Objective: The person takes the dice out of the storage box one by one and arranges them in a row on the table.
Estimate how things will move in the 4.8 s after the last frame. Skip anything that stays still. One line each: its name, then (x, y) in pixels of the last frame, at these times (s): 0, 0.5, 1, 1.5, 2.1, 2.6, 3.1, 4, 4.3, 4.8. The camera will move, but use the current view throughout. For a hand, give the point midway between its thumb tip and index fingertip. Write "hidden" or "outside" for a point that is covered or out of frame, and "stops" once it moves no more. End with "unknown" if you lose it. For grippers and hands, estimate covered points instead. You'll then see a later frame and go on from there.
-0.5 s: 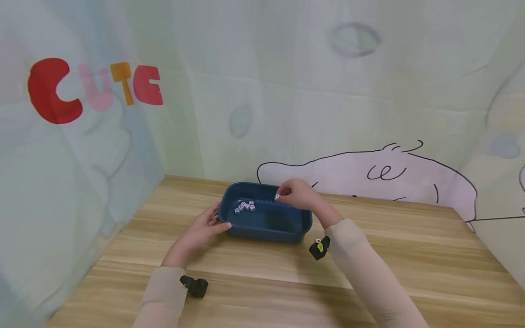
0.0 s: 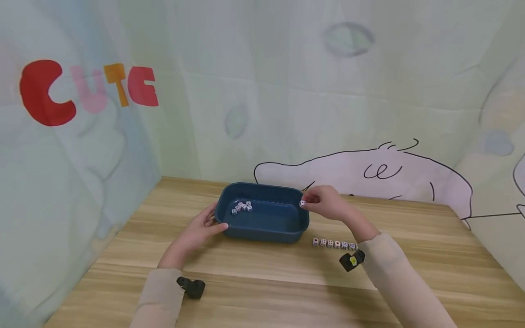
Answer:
small white die: (303, 203) (339, 213) (365, 229) (368, 241) (366, 247) stops
right hand: (292, 205) (327, 214) (352, 230) (356, 242) (353, 248) (355, 243) (332, 206) (270, 192) (257, 191) (244, 201)

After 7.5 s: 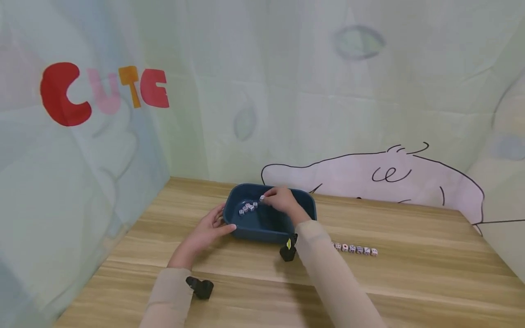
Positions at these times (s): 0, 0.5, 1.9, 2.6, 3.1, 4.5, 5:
small white die: (262, 198) (282, 191) (381, 235) (383, 250) (382, 250) hidden (382, 252)
right hand: (254, 199) (272, 191) (368, 235) (371, 250) (369, 251) (282, 189) (250, 187)

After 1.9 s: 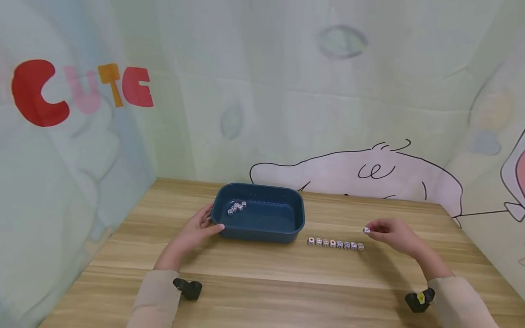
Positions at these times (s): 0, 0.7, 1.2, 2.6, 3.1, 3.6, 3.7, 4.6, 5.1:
small white die: (367, 231) (369, 245) (368, 246) hidden (368, 248) stops
right hand: (355, 231) (358, 245) (356, 246) (270, 188) (238, 186) (235, 197) (235, 199) (237, 204) (238, 206)

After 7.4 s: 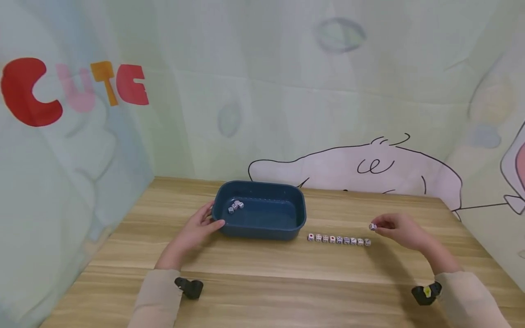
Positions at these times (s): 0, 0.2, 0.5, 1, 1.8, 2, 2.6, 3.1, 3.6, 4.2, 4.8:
small white die: (372, 227) (377, 234) (378, 240) (375, 242) stops
right hand: (361, 228) (364, 234) (366, 240) (363, 243) (343, 202) (326, 192) (274, 180) (248, 183) (236, 195) (231, 204) (231, 207)

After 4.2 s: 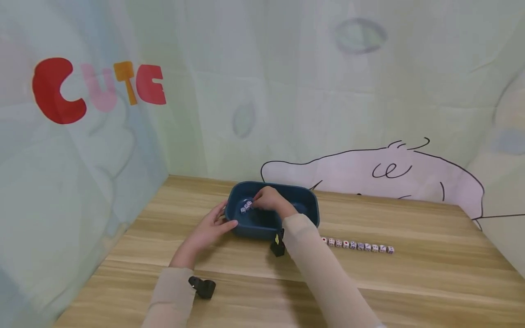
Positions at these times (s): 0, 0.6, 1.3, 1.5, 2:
small white die: (253, 205) (252, 204) (253, 197) (257, 190) (289, 182)
right hand: (244, 204) (243, 207) (245, 197) (248, 192) (278, 183)

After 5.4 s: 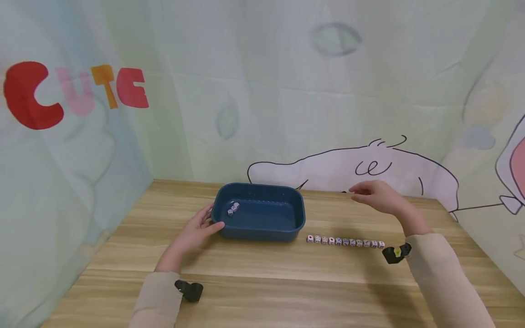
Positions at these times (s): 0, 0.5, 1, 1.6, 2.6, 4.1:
small white die: (230, 212) (230, 212) (230, 212) (230, 212) (231, 213) (240, 204)
right hand: (338, 195) (284, 186) (249, 187) (232, 195) (221, 210) (230, 206)

